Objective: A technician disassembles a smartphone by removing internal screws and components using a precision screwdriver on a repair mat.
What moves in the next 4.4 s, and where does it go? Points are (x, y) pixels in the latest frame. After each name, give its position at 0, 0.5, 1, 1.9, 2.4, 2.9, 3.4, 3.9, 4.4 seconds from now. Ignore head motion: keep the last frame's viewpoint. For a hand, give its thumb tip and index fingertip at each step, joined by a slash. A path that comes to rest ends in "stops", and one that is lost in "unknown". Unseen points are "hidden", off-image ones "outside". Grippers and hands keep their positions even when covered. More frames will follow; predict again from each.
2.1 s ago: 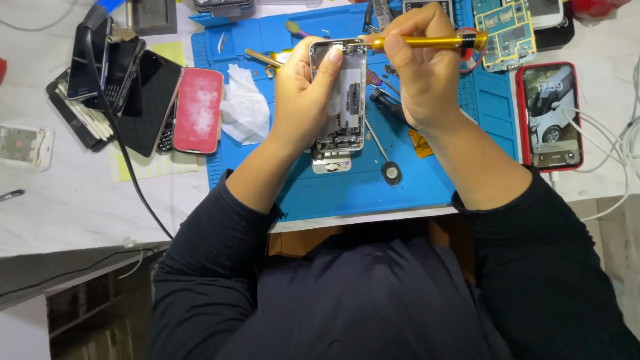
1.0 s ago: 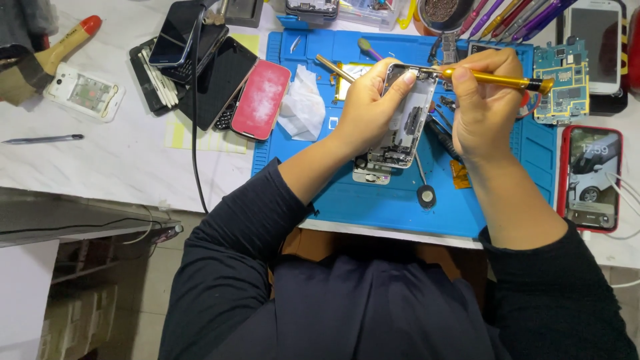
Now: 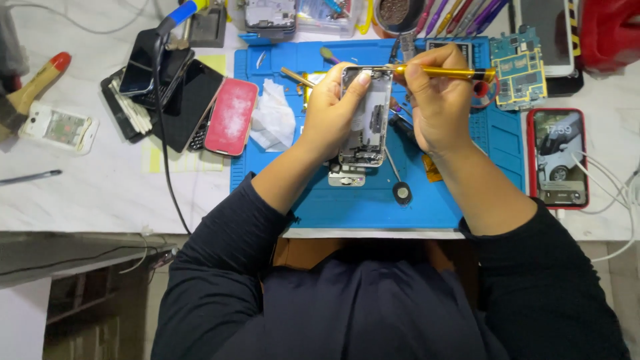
silver phone housing: (366, 117) (363, 111) (363, 112) (351, 105) stops
gold precision screwdriver: (442, 72) (440, 76) (434, 78) (460, 73) (429, 57) (420, 76) (419, 84) stops
left hand: (367, 73)/(369, 76) (362, 71)/(366, 74) (362, 71)/(364, 77) (347, 62)/(351, 63) (341, 56)/(348, 54) (346, 60)/(349, 66) (345, 61)/(349, 66) (345, 62)/(351, 60) (346, 61)/(349, 66)
right hand: (410, 64)/(418, 66) (405, 72)/(415, 70) (404, 73)/(413, 70) (433, 56)/(448, 56) (416, 58)/(441, 20) (406, 77)/(424, 61) (401, 86)/(408, 82) (399, 86)/(406, 82) (395, 88)/(403, 84)

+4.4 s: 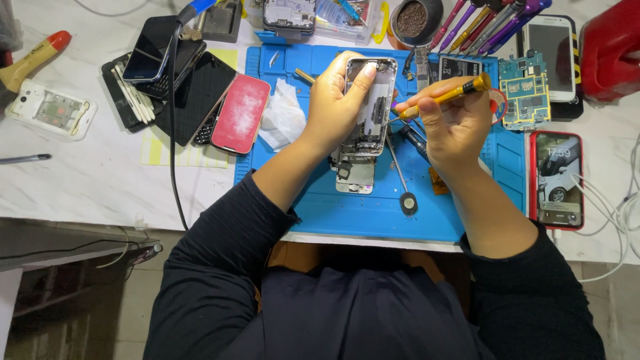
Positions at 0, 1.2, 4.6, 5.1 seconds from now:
gold precision screwdriver: (443, 98) (442, 98) (395, 100) (376, 110)
right hand: (424, 98)/(429, 95) (422, 101)/(428, 97) (376, 115)/(408, 80) (362, 127)/(388, 90)

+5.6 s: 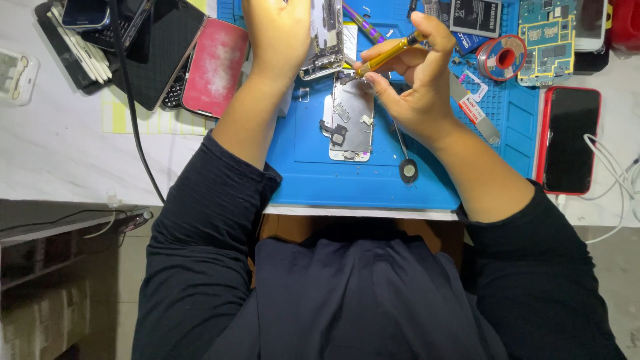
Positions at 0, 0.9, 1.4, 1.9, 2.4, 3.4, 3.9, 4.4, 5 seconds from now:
silver phone housing: (325, 34) (362, 51) (375, 67) (376, 75) (373, 75) stops
gold precision screwdriver: (388, 55) (495, 5) (506, 1) (504, 1) (491, 3) (487, 5) stops
left hand: outside/(274, 6) outside (383, 15)/(387, 17) (384, 21)/(386, 25) (384, 22)/(385, 29) (383, 21)/(388, 21) (382, 22)/(388, 21) (383, 23)/(388, 25) (385, 24)/(390, 26)
right hand: (367, 76)/(408, 23) (457, 11)/outside (466, 10)/outside (461, 11)/outside (451, 13)/outside (451, 14)/outside (450, 15)/outside (447, 15)/outside (444, 18)/outside

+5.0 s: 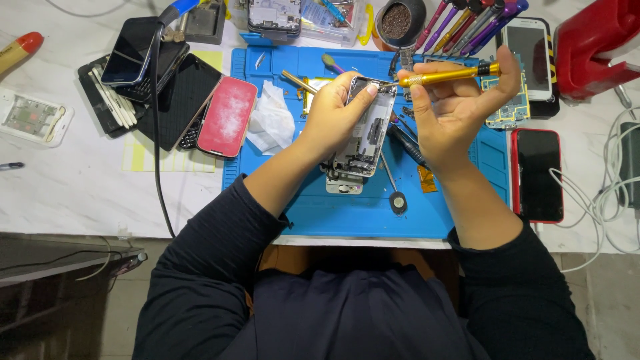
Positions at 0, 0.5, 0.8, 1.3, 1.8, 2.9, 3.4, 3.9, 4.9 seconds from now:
silver phone housing: (364, 127) (363, 127) (364, 126) (364, 126) (365, 130) (353, 86) (357, 87) (360, 88) (366, 84)
gold precision screwdriver: (446, 76) (444, 80) (444, 76) (443, 83) (433, 91) (397, 99) (401, 109) stops
left hand: (373, 86)/(378, 87) (372, 86)/(376, 89) (372, 86)/(375, 88) (373, 86)/(376, 87) (374, 88)/(374, 91) (354, 74)/(357, 64) (354, 75)/(359, 74) (358, 76)/(362, 76) (355, 77)/(359, 87)
right hand: (418, 83)/(493, 54) (415, 86)/(489, 58) (416, 84)/(490, 56) (414, 88)/(486, 63) (403, 98)/(485, 75) (395, 103)/(396, 92) (384, 109)/(396, 96) (392, 103)/(392, 103) (384, 102)/(393, 110)

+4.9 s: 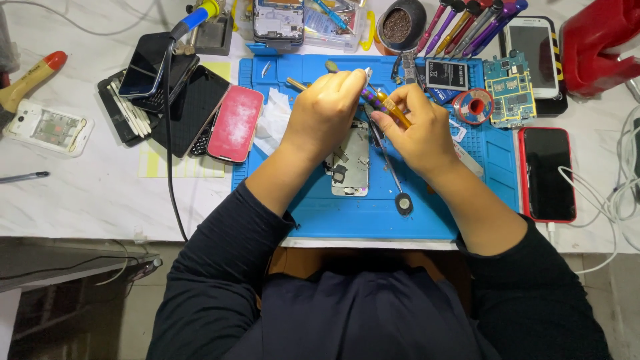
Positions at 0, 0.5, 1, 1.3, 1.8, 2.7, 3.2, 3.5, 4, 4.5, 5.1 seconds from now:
silver phone housing: (362, 88) (362, 87) (361, 87) (361, 86) (363, 84) (361, 84) (347, 91) (346, 97) (349, 108) (351, 113) (354, 116)
left hand: (351, 81)/(356, 91) (350, 82)/(355, 92) (350, 83)/(356, 91) (350, 83)/(355, 91) (352, 81)/(358, 91) (349, 80)/(354, 90) (352, 75)/(352, 65) (352, 74)/(354, 68) (352, 72)/(355, 73) (355, 73)/(360, 69) (357, 75)/(362, 73)
right hand: (381, 104)/(390, 112) (384, 102)/(390, 113) (387, 102)/(389, 112) (386, 103)/(388, 110) (384, 104)/(384, 114) (386, 103)/(382, 100) (387, 107)/(383, 98) (382, 111)/(383, 100) (385, 109)/(388, 97) (382, 112)/(386, 99) (386, 106)/(391, 94)

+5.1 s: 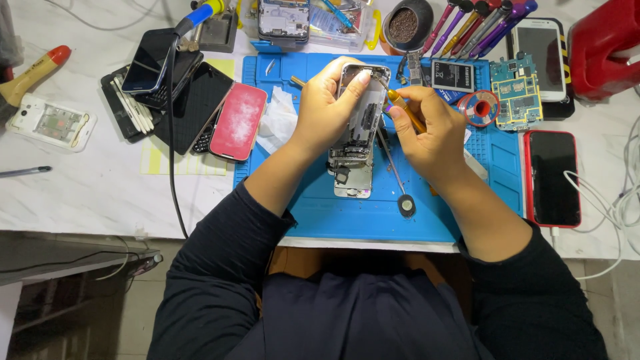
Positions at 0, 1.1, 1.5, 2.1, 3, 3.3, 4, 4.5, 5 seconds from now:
silver phone housing: (361, 117) (320, 86) (326, 89) (332, 95) (370, 136) (372, 129) (382, 130) (389, 125) (388, 123)
gold precision screwdriver: (408, 114) (382, 137) (372, 143) (370, 132) (427, 104) (427, 96) (427, 92) (434, 86) (430, 84)
black charging port flex cable: (353, 78) (312, 55) (322, 62) (324, 61) (373, 102) (374, 96) (367, 109) (372, 120) (372, 115)
left hand: (366, 75)/(370, 73) (320, 50)/(320, 49) (329, 58)/(331, 58) (333, 58)/(336, 54) (379, 108)/(386, 100) (375, 104)/(379, 74) (384, 120)/(367, 106) (366, 111)/(368, 104) (363, 102)/(370, 97)
right hand: (393, 107)/(399, 95) (376, 140)/(369, 130) (371, 146)/(365, 143) (375, 137)/(367, 124) (401, 101)/(405, 95) (401, 98)/(409, 95) (406, 97)/(412, 88) (417, 90)/(421, 84) (416, 89)/(418, 85)

